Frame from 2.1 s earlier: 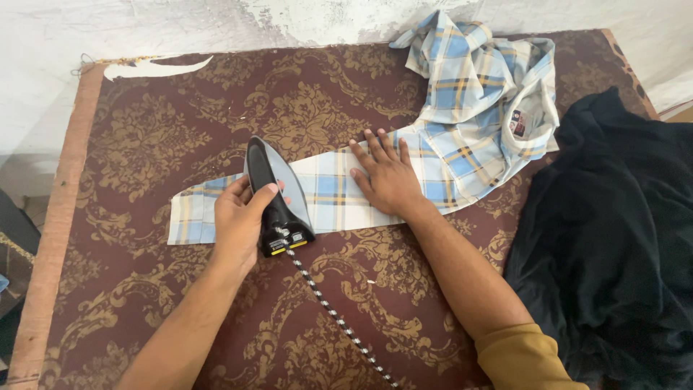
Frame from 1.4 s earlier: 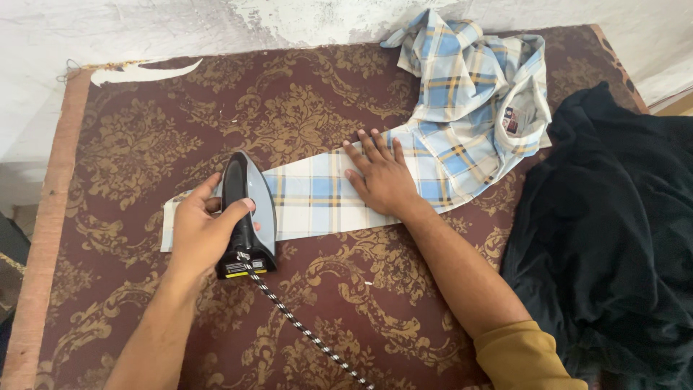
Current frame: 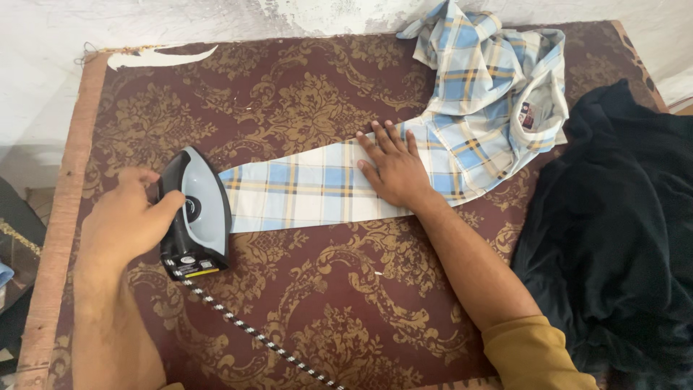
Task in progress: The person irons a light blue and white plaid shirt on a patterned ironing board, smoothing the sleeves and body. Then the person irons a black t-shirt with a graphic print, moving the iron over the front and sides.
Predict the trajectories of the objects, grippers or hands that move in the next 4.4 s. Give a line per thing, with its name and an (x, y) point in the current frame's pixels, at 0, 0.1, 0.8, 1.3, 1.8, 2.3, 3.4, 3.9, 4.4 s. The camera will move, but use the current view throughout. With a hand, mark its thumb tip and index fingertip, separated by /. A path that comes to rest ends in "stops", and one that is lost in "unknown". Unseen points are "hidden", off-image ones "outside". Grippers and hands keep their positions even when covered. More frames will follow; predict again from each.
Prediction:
black and grey electric iron: (195, 213) (193, 210) (227, 189) (378, 183) (404, 191) (529, 223) (553, 256) stops
light blue and white plaid shirt: (471, 114) (471, 114) (471, 114) (471, 114) (471, 114) (468, 134) (404, 143) (463, 150) (155, 218)
left hand: (179, 198)/(146, 176) (177, 195)/(141, 176) (217, 177)/(181, 149) (381, 167)/(358, 147) (369, 188)/(359, 174) (365, 209)/(363, 199) (286, 229)/(297, 133) (393, 199)/(414, 154) (87, 310)/(61, 231)
right hand: (361, 162)/(362, 132) (361, 162)/(362, 132) (363, 161)/(363, 133) (392, 131)/(384, 127) (393, 164)/(399, 122) (528, 180)/(521, 178) (520, 75)/(525, 53) unknown

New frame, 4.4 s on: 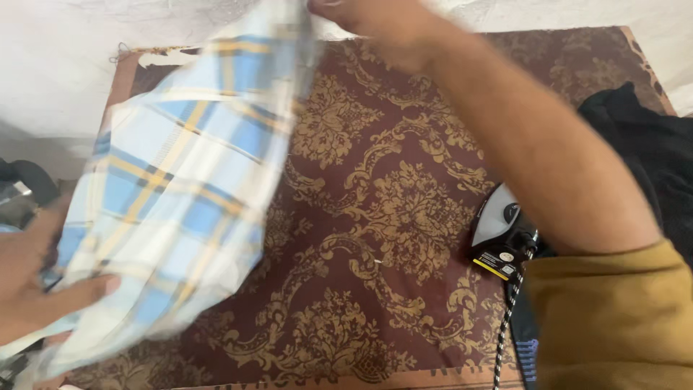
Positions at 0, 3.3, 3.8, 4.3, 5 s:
light blue and white plaid shirt: (179, 195) (154, 183) stops
black t-shirt with purple graphic print: (644, 157) hidden (478, 97) (493, 43) (391, 169)

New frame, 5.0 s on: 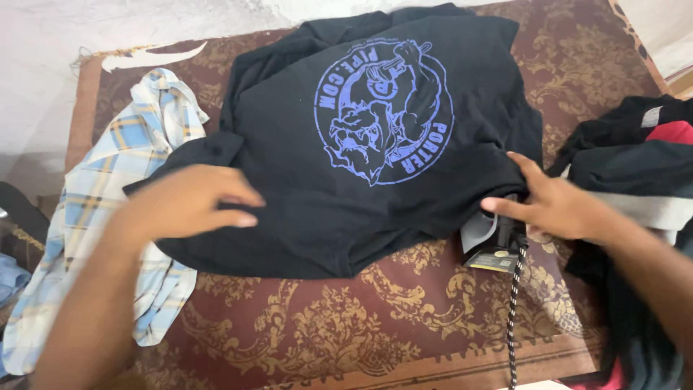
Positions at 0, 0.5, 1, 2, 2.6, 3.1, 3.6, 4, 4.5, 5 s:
black and grey electric iron: (491, 233) (569, 298) (422, 195) (412, 190) (412, 190) (412, 190) (412, 190) (412, 190) (409, 203) (400, 236)
black t-shirt with purple graphic print: (363, 146) (358, 150) (355, 173) (371, 161) (369, 161) (375, 163) (373, 152) (369, 175) (367, 181) (364, 191)
left hand: (242, 228)/(250, 206) (389, 258)/(402, 201) (407, 316)/(414, 249) (260, 55)/(228, 33) (277, 45)/(259, 27) (282, 43)/(270, 23) (306, 87)/(295, 68) (294, 127)/(267, 101) (361, 227)/(349, 219) (376, 328)/(399, 299)
right hand: (497, 200)/(524, 152) (595, 315)/(530, 225) (434, 197)/(428, 141) (485, 80)/(525, 63) (467, 32)/(466, 21) (476, 22)/(495, 6) (454, 96)/(479, 69) (473, 148)/(501, 116) (413, 193)/(403, 161) (403, 228)/(392, 182)

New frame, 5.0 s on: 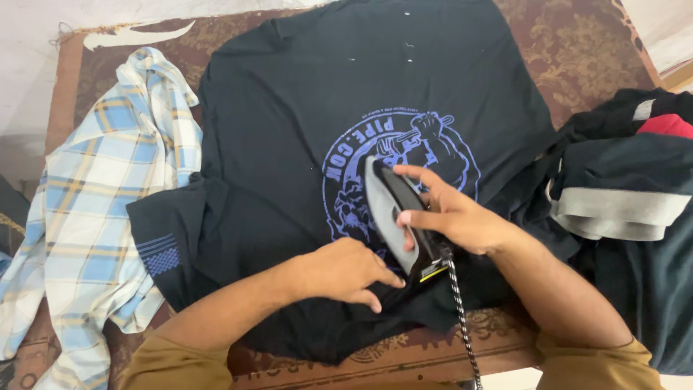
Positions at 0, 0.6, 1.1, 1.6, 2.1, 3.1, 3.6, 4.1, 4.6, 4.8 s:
black and grey electric iron: (403, 220) (423, 183) (444, 164) (490, 143) (410, 253) (439, 186) (430, 176) (403, 207) (395, 211) (409, 191)
left hand: (376, 312)/(400, 283) (381, 300)/(380, 274) (318, 166)/(285, 123) (300, 161)/(259, 125) unknown
right hand: (407, 213)/(397, 165) (431, 179)/(434, 137) (455, 154)/(454, 119) (500, 127)/(506, 95) (431, 261)/(388, 228) (446, 178)/(426, 146) (441, 167)/(436, 131) (418, 206)/(404, 163) (408, 212)/(393, 170) (415, 194)/(404, 154)

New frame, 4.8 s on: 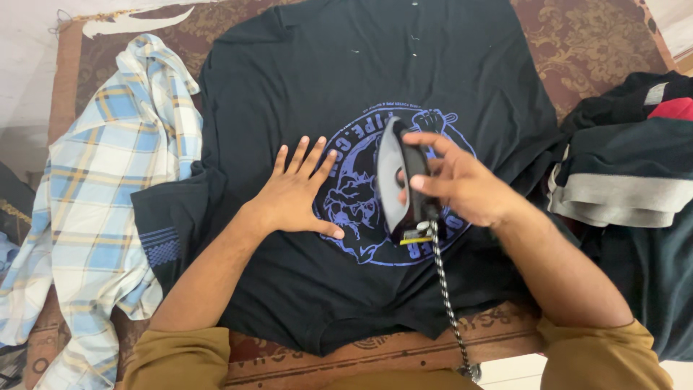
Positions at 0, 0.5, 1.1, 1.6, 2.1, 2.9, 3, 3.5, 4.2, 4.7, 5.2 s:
black and grey electric iron: (408, 182) (432, 161) (515, 110) (434, 125) (443, 73) (454, 88) (459, 80) (478, 70) (429, 82) (436, 63) (468, 53)
left hand: (339, 237)/(330, 151) (338, 238)/(330, 151) (339, 236)/(331, 152) (349, 206)/(359, 121) (402, 107)/(396, 67) (401, 103)/(393, 69) (401, 103)/(393, 69) (401, 103)/(392, 69) (377, 100)/(368, 62) (373, 147)/(365, 80) (373, 148)/(364, 80)
right hand: (414, 185)/(403, 143) (443, 157)/(430, 123) (539, 87)/(544, 58) (447, 101)/(442, 78) (452, 44)/(455, 18) (463, 54)/(461, 28) (470, 50)/(470, 25) (495, 37)/(503, 17) (443, 61)/(440, 33) (442, 40)/(443, 21) (483, 26)/(493, 10)

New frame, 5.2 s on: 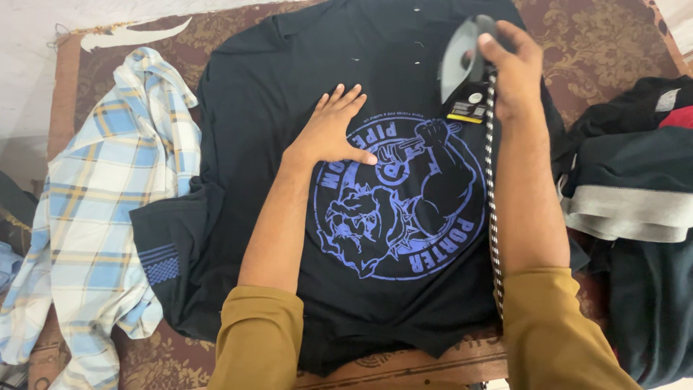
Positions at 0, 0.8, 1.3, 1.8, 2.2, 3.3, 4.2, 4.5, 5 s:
black and grey electric iron: (469, 69) (463, 95) (464, 152) (421, 105) (418, 106) (491, 80) (404, 104) (395, 111) (395, 101)
black t-shirt with purple graphic print: (366, 179) (366, 179) (366, 179) (361, 219) (363, 211) (364, 204) stops
left hand: (372, 167)/(362, 96) (382, 176)/(367, 117) (364, 209)/(352, 155) (271, 72)/(260, 49) (283, 33)/(280, 22) (376, 94)/(362, 61) (368, 69)/(356, 60) (397, 76)/(370, 77) (402, 70)/(379, 51)
right hand: (484, 44)/(494, 25) (475, 81)/(483, 56) (477, 141)/(473, 114) (431, 86)/(425, 62) (424, 84)/(421, 62) (513, 55)/(511, 37) (412, 95)/(421, 54) (431, 86)/(432, 51) (445, 77)/(466, 47)

